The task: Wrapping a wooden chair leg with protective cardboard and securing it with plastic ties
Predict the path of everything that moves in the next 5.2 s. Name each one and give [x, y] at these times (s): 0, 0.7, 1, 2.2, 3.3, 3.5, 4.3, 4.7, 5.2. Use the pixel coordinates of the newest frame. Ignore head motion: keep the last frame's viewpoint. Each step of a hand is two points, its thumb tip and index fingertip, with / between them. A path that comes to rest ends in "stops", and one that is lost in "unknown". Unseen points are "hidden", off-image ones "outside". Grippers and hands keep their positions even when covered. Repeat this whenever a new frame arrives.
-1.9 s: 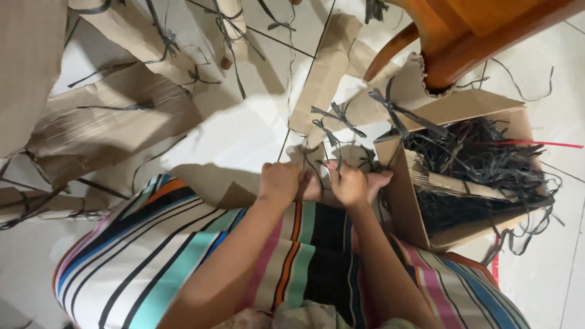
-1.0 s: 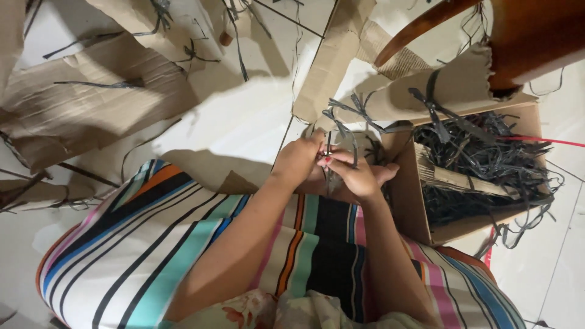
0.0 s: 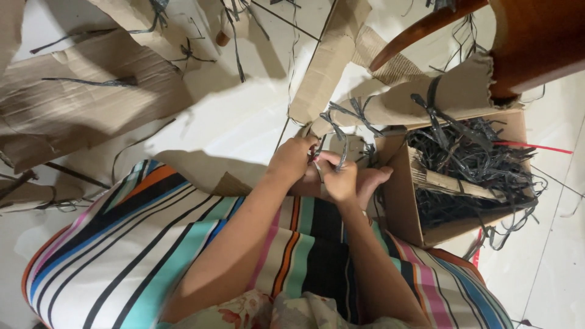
black plastic tie: [316, 154] [311, 149] [313, 153] [307, 142] [328, 140] [325, 142] [315, 157] [323, 146] [322, 147]
left hand: [307, 157]/[315, 148] [298, 144]/[301, 142] [304, 142]/[309, 146] [275, 106]/[283, 114] [318, 137]/[311, 134] [315, 140]/[313, 142] [324, 150]/[321, 145] [322, 149]/[317, 143] [321, 145]/[316, 140]
right hand: [316, 160]/[314, 155] [318, 159]/[316, 154] [319, 160]/[322, 155] [330, 162]/[326, 148] [335, 151]/[334, 141] [333, 152]/[334, 144] [305, 177]/[305, 170] [325, 153]/[331, 144] [318, 155]/[322, 149]

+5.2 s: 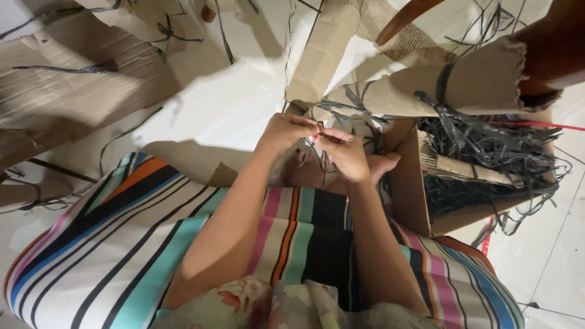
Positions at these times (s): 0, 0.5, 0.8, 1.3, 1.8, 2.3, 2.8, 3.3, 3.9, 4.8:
wooden side table with curved legs: [558, 50] [558, 50] [558, 50] [558, 50] [558, 50] [558, 50] [558, 50] [558, 50] outside outside
black plastic tie: [320, 131] [323, 127] [322, 127] [317, 127] [320, 129] [323, 128] [352, 136] [394, 264] stops
left hand: [319, 128]/[315, 123] [324, 129]/[314, 129] [325, 131]/[309, 127] [313, 132]/[311, 126] [312, 138]/[318, 129] [308, 125]/[308, 119] [329, 117]/[323, 108] [376, 149]/[381, 99] [305, 142]/[298, 104] [320, 222]/[301, 183]
right hand: [316, 139]/[321, 132] [326, 131]/[326, 126] [328, 133]/[325, 130] [324, 130]/[331, 124] [324, 133]/[331, 122] [337, 127]/[343, 130] [405, 121]/[417, 114] [414, 121]/[414, 102] [319, 135]/[340, 121] [452, 97]/[475, 84]

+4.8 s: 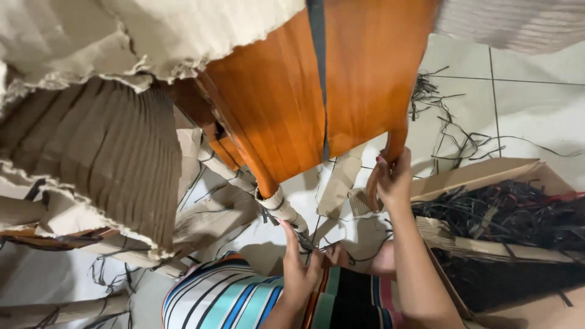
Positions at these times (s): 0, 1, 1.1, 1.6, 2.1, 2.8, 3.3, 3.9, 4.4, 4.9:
wooden side table with curved legs: [315, 87] [314, 74] [309, 74] [307, 87] [314, 90] stops
long corrugated cardboard strip: [489, 249] [489, 249] [489, 249] [489, 249] [489, 249] [489, 249] [468, 244] [494, 229] [410, 225] [398, 266]
left hand: [314, 254]/[288, 221] [288, 224]/[267, 190] [286, 220]/[266, 187] [288, 208]/[260, 178] [328, 239]/[304, 200] [404, 274]/[424, 262] [419, 284]/[431, 277] [428, 255]/[396, 207] [385, 264]/[379, 242] unknown
right hand: [382, 161]/[387, 150] [373, 174]/[384, 160] [372, 175]/[383, 162] [367, 179]/[387, 170] [378, 227]/[382, 223] [434, 244]/[430, 245] [425, 252]/[431, 246] [448, 235]/[450, 220] [426, 256]/[443, 233] [387, 266]/[393, 239]

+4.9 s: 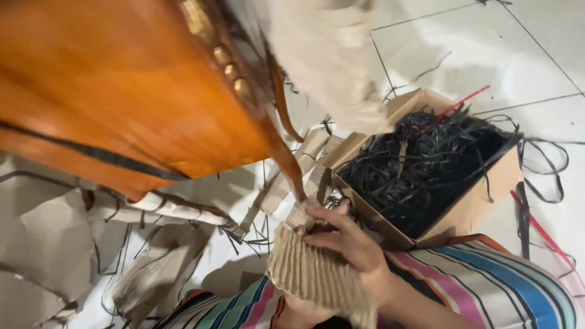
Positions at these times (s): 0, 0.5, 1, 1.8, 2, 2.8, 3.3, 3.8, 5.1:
long corrugated cardboard strip: [315, 270] [320, 245] [307, 230] [298, 179] [297, 176] [295, 180] [298, 191] stops
right hand: [311, 271]/[307, 240] [308, 241]/[301, 235] [292, 227]/[290, 212] [310, 172]/[322, 166] [303, 166]/[334, 150] [301, 185]/[315, 157] [309, 198]/[321, 168] [415, 221]/[410, 206] [397, 231]/[406, 220]

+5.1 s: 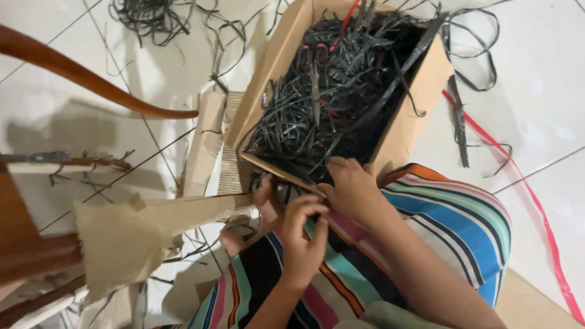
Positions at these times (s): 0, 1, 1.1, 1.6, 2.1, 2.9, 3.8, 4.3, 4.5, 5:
long corrugated cardboard strip: [151, 230] [151, 230] [151, 230] [169, 242] [158, 242] [141, 229] [148, 225] [155, 220] [135, 236] [134, 223]
black plastic tie: hidden [236, 240] [249, 263] [277, 232] [151, 216] [121, 248] [125, 234] [127, 228] [89, 268] [77, 298]
left hand: [324, 222]/[324, 212] [260, 259]/[272, 263] [256, 272]/[267, 275] [190, 276]/[148, 260] [138, 259]/[129, 265] [120, 222]/[123, 225] [120, 213]/[141, 214] [138, 200]/[137, 198] [97, 234]/[100, 235] [60, 303]/[82, 290]
right hand: [324, 189]/[331, 172] [270, 268]/[239, 248] [266, 277]/[232, 260] [287, 234]/[283, 229] [174, 222]/[157, 217] [118, 253]/[92, 224] [114, 253]/[82, 217] [118, 253]/[92, 218] [116, 254]/[89, 224] [119, 244]/[93, 219]

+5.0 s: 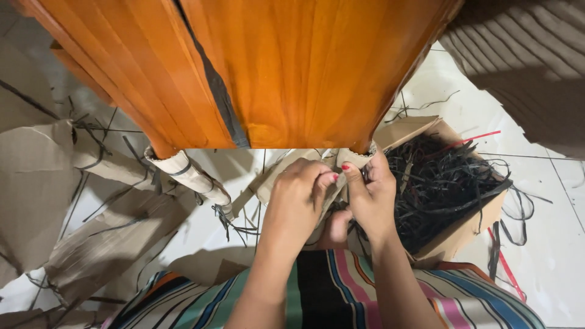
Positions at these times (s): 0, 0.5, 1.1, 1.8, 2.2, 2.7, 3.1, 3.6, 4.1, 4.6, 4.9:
long corrugated cardboard strip: [350, 164] [361, 158] [373, 161] [370, 165] [374, 166] [382, 166] stops
black plastic tie: [336, 178] [375, 178] [392, 174] [349, 199] [349, 198] [350, 186] [356, 197] [367, 191] [364, 183] [372, 186] [374, 180]
left hand: [336, 173]/[332, 176] [377, 183]/[382, 181] [373, 183]/[387, 166] [375, 193]/[376, 179] [371, 175]/[379, 177] [372, 172]/[376, 178] [376, 181]/[381, 184] [367, 187]/[374, 193] [365, 190]/[372, 200] [361, 187]/[358, 196] [354, 175]/[351, 191]
right hand: [345, 168]/[353, 145] [365, 190]/[367, 150] [400, 185]/[399, 174] [404, 208]/[409, 180] [380, 186]/[376, 179] [398, 194]/[382, 194] [374, 190]/[370, 179] [378, 188]/[380, 165] [372, 180]/[377, 164] [392, 192]/[392, 193] [397, 189]/[388, 192]

